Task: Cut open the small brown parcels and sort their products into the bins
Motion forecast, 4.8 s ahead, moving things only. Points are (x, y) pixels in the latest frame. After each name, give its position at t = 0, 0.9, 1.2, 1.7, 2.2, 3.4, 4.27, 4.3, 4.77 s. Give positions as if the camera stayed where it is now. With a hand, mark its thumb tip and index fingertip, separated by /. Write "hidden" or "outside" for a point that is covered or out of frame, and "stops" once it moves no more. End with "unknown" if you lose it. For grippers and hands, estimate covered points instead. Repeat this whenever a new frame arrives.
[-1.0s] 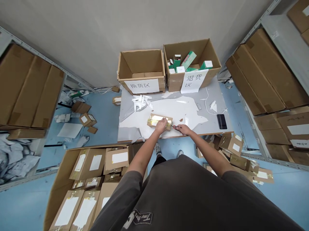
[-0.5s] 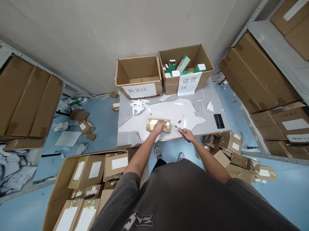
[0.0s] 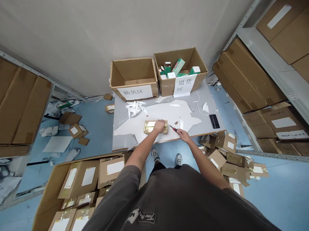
red and black utility knife: (175, 130) (173, 128) (172, 128) (172, 125) (171, 125) (192, 124) stops
left hand: (162, 127)/(164, 122) (161, 126)/(164, 123) (161, 127)/(164, 123) (160, 127)/(164, 124) (160, 128)/(164, 125) (157, 128)/(155, 125) (154, 130)/(149, 126) (153, 130)/(149, 125) (147, 131)/(149, 126)
right hand: (177, 130)/(175, 130) (174, 130)/(172, 126) (174, 129)/(171, 126) (174, 128)/(172, 125) (175, 128)/(172, 124) (192, 121)/(191, 124) (156, 134)/(156, 127) (156, 134)/(156, 127) (159, 132)/(158, 122)

